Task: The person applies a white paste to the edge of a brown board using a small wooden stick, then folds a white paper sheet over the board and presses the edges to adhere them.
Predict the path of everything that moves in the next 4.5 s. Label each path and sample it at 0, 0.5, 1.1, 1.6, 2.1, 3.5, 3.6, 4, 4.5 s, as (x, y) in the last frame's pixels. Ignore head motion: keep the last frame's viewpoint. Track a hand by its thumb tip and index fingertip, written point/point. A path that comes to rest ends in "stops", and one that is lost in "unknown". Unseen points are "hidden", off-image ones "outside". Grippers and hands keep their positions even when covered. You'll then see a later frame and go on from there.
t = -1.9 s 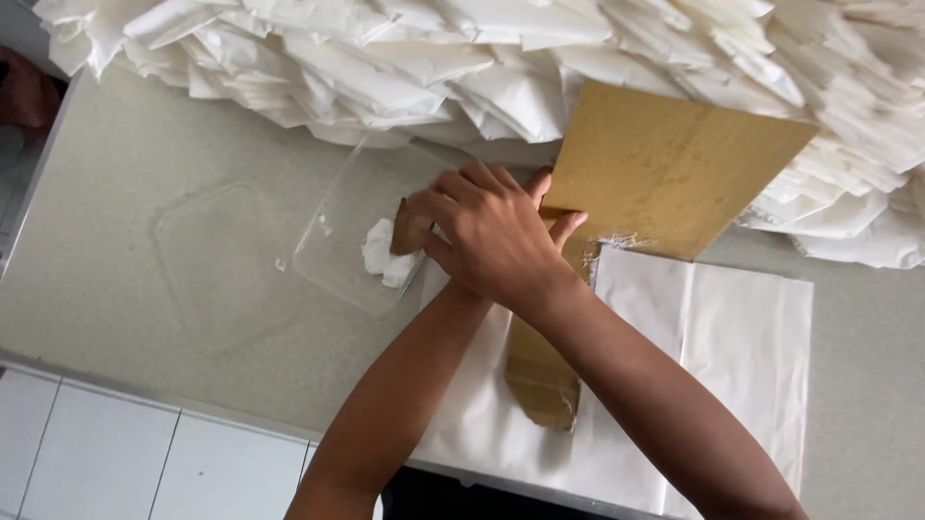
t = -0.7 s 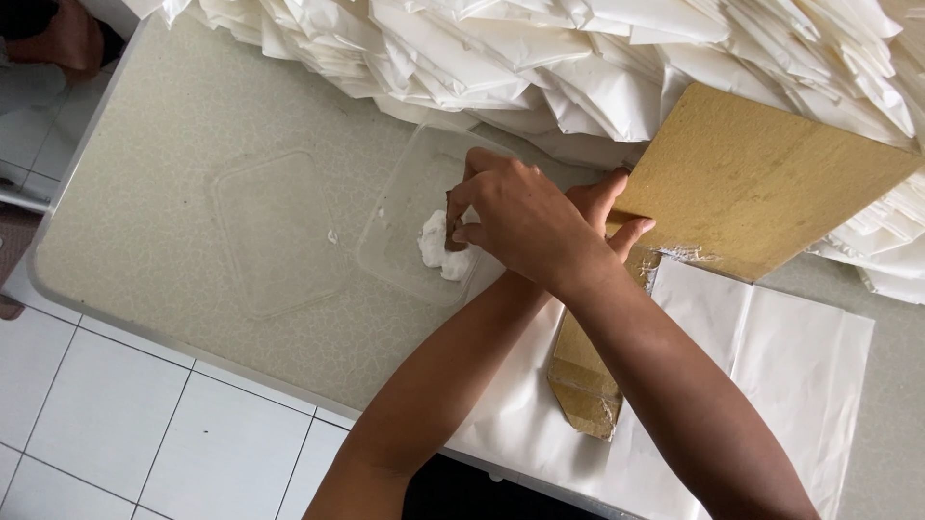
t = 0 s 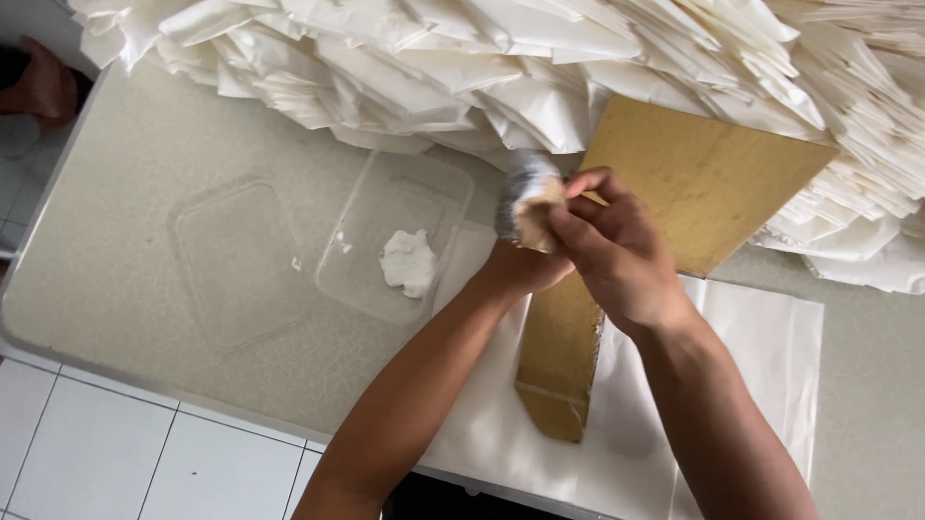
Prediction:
small brown paste spreader: (529, 205) (676, 274) (640, 264) (614, 280) (624, 260) (621, 290) (623, 285) (627, 282) (629, 275)
folded brown board: (665, 217) (651, 220) stops
left hand: (570, 246)/(584, 217) (598, 225)/(591, 193) (599, 225)/(586, 212) stops
right hand: (557, 215)/(564, 194) (687, 287)/(694, 262) (653, 293)/(627, 280) (632, 295)/(608, 286) (642, 288)/(616, 280) (636, 299)/(616, 300) (642, 298)/(617, 300) (643, 304)/(622, 312) (654, 287)/(626, 302)

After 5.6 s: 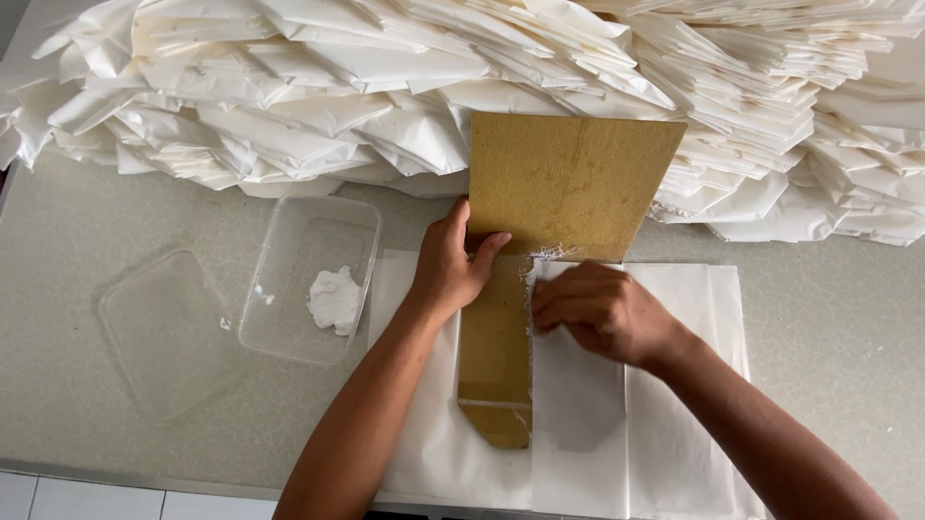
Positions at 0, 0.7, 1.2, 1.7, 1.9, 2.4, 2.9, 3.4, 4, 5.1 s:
small brown paste spreader: (541, 311) (538, 324) (535, 286) (537, 313) (476, 276) (323, 251) (476, 264) (537, 276) (538, 324) (541, 362)
folded brown board: (549, 227) (551, 229) (549, 224) (550, 224) (552, 209) (551, 220) (555, 206) (546, 220) stops
left hand: (507, 234)/(484, 227) (505, 235)/(483, 228) (510, 234)/(488, 225) (507, 237)/(485, 219) (497, 234)/(480, 216) (502, 248)/(483, 229) (504, 259)/(484, 230) (502, 233)/(486, 216) stops
right hand: (551, 304)/(541, 328) (552, 321)/(545, 344) (557, 290)/(537, 308) (553, 305)/(538, 321) (503, 275)/(485, 286) (341, 241)/(338, 259) (486, 273)/(485, 251) (568, 288)/(537, 289) (545, 324)/(541, 348) (541, 365)/(558, 386)

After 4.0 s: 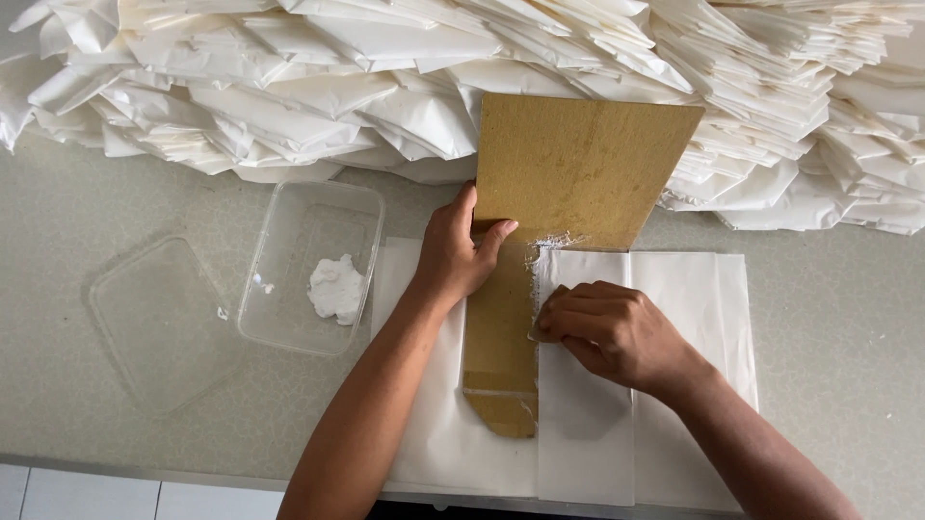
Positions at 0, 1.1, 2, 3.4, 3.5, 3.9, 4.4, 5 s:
small brown paste spreader: (548, 315) (551, 354) (548, 309) (552, 311) (556, 283) (539, 386) (340, 280) (312, 279)
left hand: (512, 221)/(491, 207) (510, 223)/(489, 213) (512, 223)/(489, 214) (517, 222)/(491, 214) (517, 222)/(491, 212) (517, 223)/(484, 195) (490, 223)/(475, 215) (489, 243)/(465, 214)
right hand: (555, 315)/(551, 339) (551, 356)/(569, 378) (553, 307)/(557, 330) (562, 302)/(555, 325) (566, 291)/(556, 310) (547, 380)/(548, 408) (369, 269)/(343, 279) (333, 277)/(310, 267)

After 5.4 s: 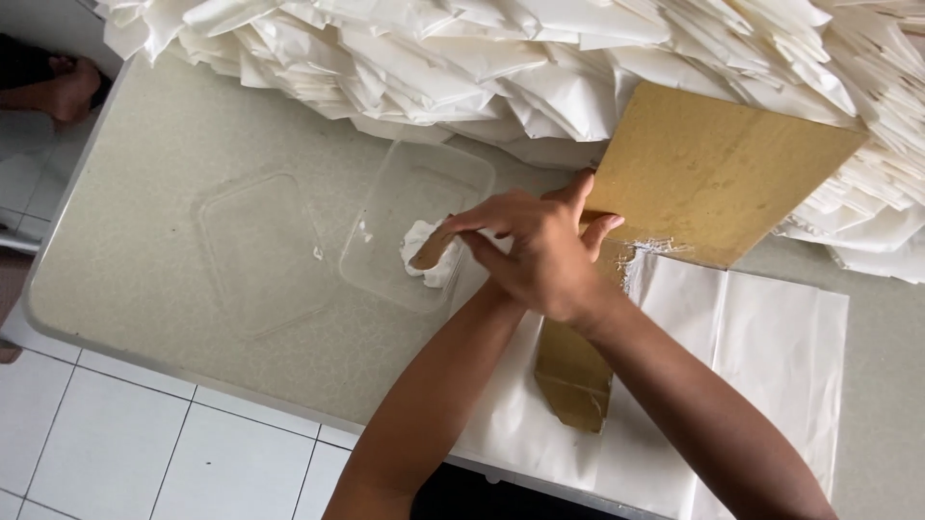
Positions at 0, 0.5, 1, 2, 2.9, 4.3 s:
small brown paste spreader: (432, 247) (428, 250) (636, 288) (647, 348) (652, 317) (670, 313)
folded brown board: (673, 214) (676, 212) (670, 213) (666, 213) (697, 219) (697, 219)
left hand: (623, 229)/(589, 183) (623, 220)/(597, 195) (629, 223)/(602, 188) (625, 216)/(605, 193) (679, 252)/(658, 249) (704, 225)/(649, 159)
right hand: (465, 236)/(444, 229) (457, 249)/(436, 256) (640, 303)/(652, 279) (643, 351)/(645, 373) (654, 323)/(642, 334) (684, 315)/(661, 331)

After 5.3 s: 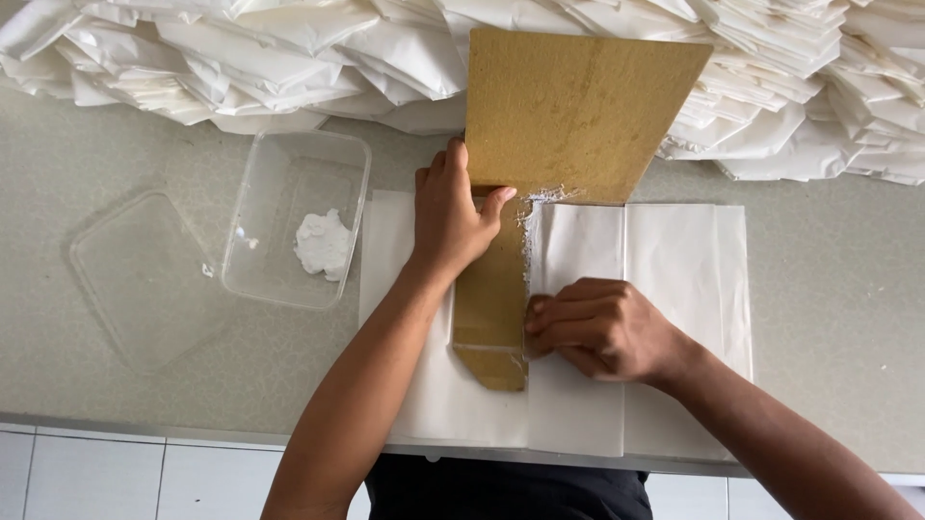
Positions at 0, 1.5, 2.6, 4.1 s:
small brown paste spreader: (536, 325) (532, 439) (322, 245) (537, 318)
right hand: (544, 335)/(540, 353) (535, 449)/(530, 478) (372, 234)/(327, 247) (562, 342)/(531, 332)

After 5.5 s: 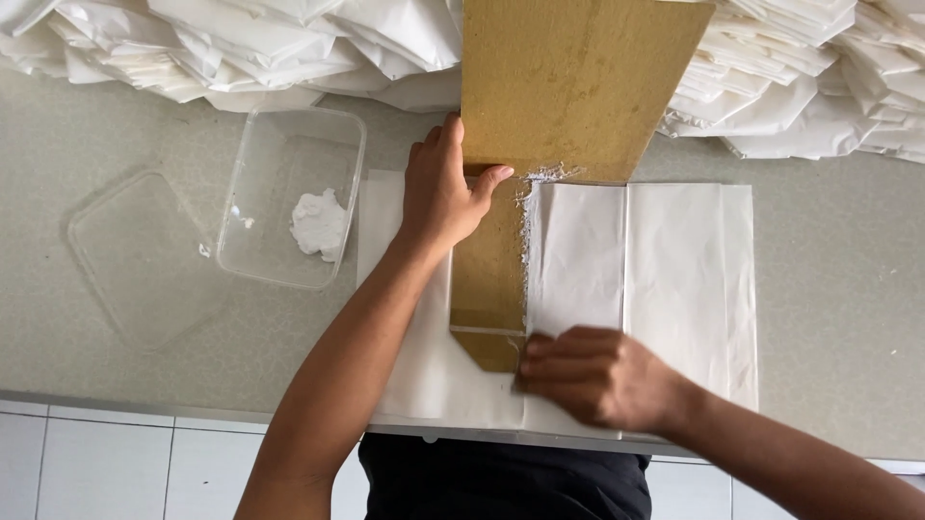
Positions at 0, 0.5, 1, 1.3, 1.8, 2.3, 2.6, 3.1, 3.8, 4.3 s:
small brown paste spreader: (530, 363) (531, 278) (529, 256) (489, 169) (345, 188) (345, 179) stops
folded brown board: (549, 137) (551, 134) (551, 137) (549, 116) (558, 124) (556, 134) (550, 135) stops
left hand: (509, 167)/(466, 136) (510, 166)/(468, 128) (506, 167)/(465, 132) (498, 168)/(468, 135) (465, 147)/(448, 136) (500, 170)/(463, 134) (505, 167)/(467, 139) (502, 167)/(461, 118) (439, 227)/(436, 183) (467, 251)/(424, 186)
right hand: (526, 386)/(519, 394) (553, 296)/(532, 304) (553, 262)/(523, 270) (519, 167)/(497, 164) (349, 155)/(326, 165) (515, 238)/(502, 176) (671, 169)/(690, 160) (637, 154)/(661, 154) (628, 163)/(627, 162) (632, 167)/(627, 166)

